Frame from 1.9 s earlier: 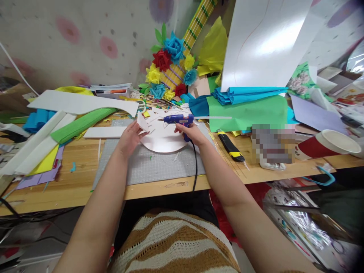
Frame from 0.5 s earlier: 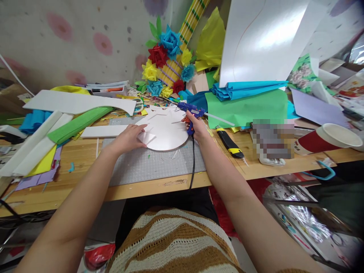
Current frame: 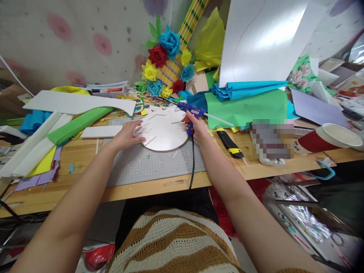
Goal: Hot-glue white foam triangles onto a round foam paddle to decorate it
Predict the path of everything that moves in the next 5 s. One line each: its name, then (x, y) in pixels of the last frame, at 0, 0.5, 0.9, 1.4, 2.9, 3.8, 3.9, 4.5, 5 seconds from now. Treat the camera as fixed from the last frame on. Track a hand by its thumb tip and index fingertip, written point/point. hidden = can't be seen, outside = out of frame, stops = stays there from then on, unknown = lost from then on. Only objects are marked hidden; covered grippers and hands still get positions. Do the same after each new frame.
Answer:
blue hot glue gun: (192, 111) (191, 111) (190, 112) (190, 112) (197, 110) (182, 115) (177, 119) (172, 125) (175, 120)
small white foam piece: hidden hidden hidden hidden (130, 127) (136, 114) (144, 120) (147, 126) (148, 128)
left hand: (145, 138)/(143, 123) (145, 140)/(144, 125) (145, 139)/(143, 128) (148, 146)/(150, 136) (130, 133)/(131, 123) (136, 119)/(135, 118) (144, 122)/(144, 121) (149, 127)/(150, 126) (150, 129)/(150, 128)
right hand: (186, 108)/(186, 118) (186, 108)/(185, 118) (184, 110)/(184, 119) (184, 111)/(185, 118) (191, 106)/(191, 112) (176, 118)/(178, 126) (172, 123)/(176, 131) (167, 130)/(174, 136) (169, 125)/(176, 131)

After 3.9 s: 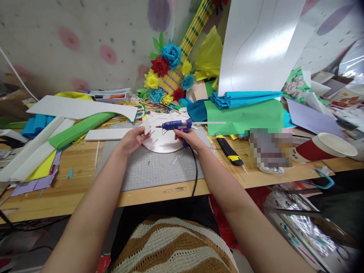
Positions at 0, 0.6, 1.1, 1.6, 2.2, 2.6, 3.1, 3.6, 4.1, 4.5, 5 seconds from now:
blue hot glue gun: (178, 126) (173, 132) (176, 126) (194, 118) (190, 119) (190, 119) (192, 118) (199, 117) stops
round white foam paddle: (162, 135) (162, 135) (162, 135) (162, 135) (162, 135) (162, 135) (162, 135) (162, 133) (160, 146) (164, 148) (164, 148)
small white foam piece: (146, 127) (148, 132) (148, 135) (158, 147) (158, 148) (159, 148) (158, 163) stops
left hand: (146, 128)/(146, 127) (150, 133)/(151, 132) (151, 135)/(152, 134) (156, 151)/(161, 144) (155, 151)/(160, 145) (154, 151)/(159, 142) (151, 143)/(153, 133) (133, 140)/(134, 125) (125, 148)/(133, 133) (143, 126)/(145, 120) (151, 121)/(153, 120)
right hand: (173, 129)/(177, 137) (168, 136)/(174, 142) (170, 131)/(177, 137) (188, 116)/(188, 125) (185, 118)/(186, 126) (185, 118)/(186, 127) (187, 116)/(188, 125) (195, 113)/(193, 123) stops

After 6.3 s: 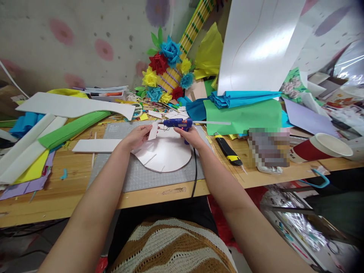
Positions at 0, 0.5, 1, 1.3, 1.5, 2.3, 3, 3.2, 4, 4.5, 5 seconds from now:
blue hot glue gun: (179, 124) (198, 116) (198, 117) (197, 118) (192, 120) (197, 116) stops
round white foam paddle: (162, 149) (162, 149) (162, 149) (162, 149) (159, 148) (154, 134) (154, 134) (154, 134) (153, 135) (158, 144) (159, 145)
small white foam piece: (154, 130) (161, 141) (177, 153) (166, 145) (163, 143) (169, 145) (169, 146) (169, 146) (171, 160) stops
left hand: (155, 126)/(158, 128) (167, 144)/(168, 141) (179, 154)/(176, 151) (174, 140)/(171, 142) (169, 134)/(166, 137) (174, 143)/(170, 139) (173, 147)/(171, 142) (172, 148)/(171, 142) (135, 119)/(136, 121) (138, 124)/(139, 127) (156, 119)/(155, 112)
right hand: (174, 128)/(180, 133) (194, 111)/(193, 122) (193, 112)/(192, 122) (191, 116)/(192, 122) (187, 121)/(190, 125) (193, 111)/(192, 119) (191, 112)/(189, 120) (191, 112)/(189, 120) (191, 113)/(189, 119) (189, 116)/(189, 121) (190, 116)/(190, 120)

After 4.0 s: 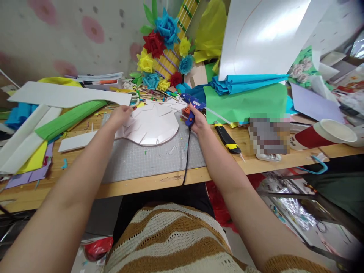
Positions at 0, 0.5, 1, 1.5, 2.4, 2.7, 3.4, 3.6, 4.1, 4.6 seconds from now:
blue hot glue gun: (193, 103) (192, 106) (194, 105) (195, 102) (174, 116) (175, 114) (194, 103) (201, 98) stops
round white foam paddle: (150, 125) (155, 134) stops
small white foam piece: (151, 103) (151, 103) (155, 103) (151, 92) (152, 115) (153, 119) (163, 125) (174, 131) (179, 131) (178, 131)
left hand: (131, 108)/(132, 111) (135, 114)/(136, 117) (154, 108)/(152, 101) (148, 98)/(146, 98) (149, 114)/(155, 113) (152, 117)/(156, 116) (167, 123)/(163, 125) (179, 129)/(171, 130) (181, 130)/(173, 134) (177, 127)/(174, 127)
right hand: (189, 100)/(187, 108) (187, 104)/(187, 110) (189, 104)/(188, 108) (188, 100)/(189, 109) (168, 123)/(175, 126) (170, 120)/(179, 125) (188, 102)/(188, 111) (195, 98)/(195, 107) stops

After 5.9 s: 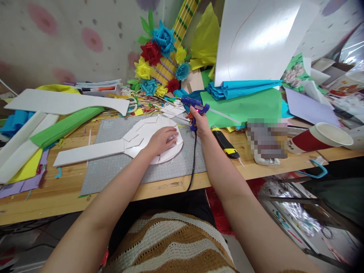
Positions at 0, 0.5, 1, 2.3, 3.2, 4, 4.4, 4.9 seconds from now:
blue hot glue gun: (195, 105) (196, 106) (196, 105) (197, 109) (198, 106) (182, 117) (177, 123) (174, 124)
narrow white foam strip: hidden hidden hidden (164, 113) (160, 106) (150, 133) (152, 133) (152, 129)
left hand: (176, 138)/(178, 134) (164, 129)/(170, 128) (165, 131)/(166, 133) (163, 114)/(161, 112) (159, 101)/(161, 103) (153, 127)/(155, 126) (157, 124)/(155, 122) (155, 122)/(154, 120)
right hand: (190, 105)/(189, 114) (190, 104)/(189, 114) (190, 105)/(189, 114) (191, 106)/(192, 114) (193, 103)/(192, 113) (178, 122)/(182, 128) (174, 128)/(179, 132) (170, 131)/(178, 134)

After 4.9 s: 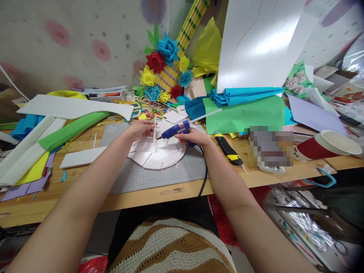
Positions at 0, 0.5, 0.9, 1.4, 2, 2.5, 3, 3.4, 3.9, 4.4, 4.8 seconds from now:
blue hot glue gun: (177, 130) (177, 129) (178, 127) (180, 126) (192, 116) (193, 116) (207, 111) (210, 110) (211, 111) (208, 112) (177, 125)
narrow white foam strip: (155, 134) (157, 136) (157, 138) (158, 139) (157, 135) (156, 132) (172, 125) (174, 122) (176, 119) (178, 114) (151, 138)
left hand: (159, 127)/(157, 125) (160, 128)/(159, 125) (162, 130)/(160, 128) (162, 133)/(160, 131) (155, 135)/(157, 131) (155, 134)/(153, 127) (172, 121)/(173, 119) (186, 123)/(187, 124) (187, 123)/(189, 124) (175, 117)/(176, 118) (157, 128)/(155, 126)
right hand: (173, 136)/(181, 140) (173, 135)/(181, 138) (175, 133)/(182, 136) (175, 131)/(183, 136) (186, 119)/(189, 125) (186, 119)/(190, 124) (200, 109)/(200, 117) (203, 108)/(201, 116) (205, 109)/(202, 117) (200, 110)/(199, 116) (174, 131)/(178, 136)

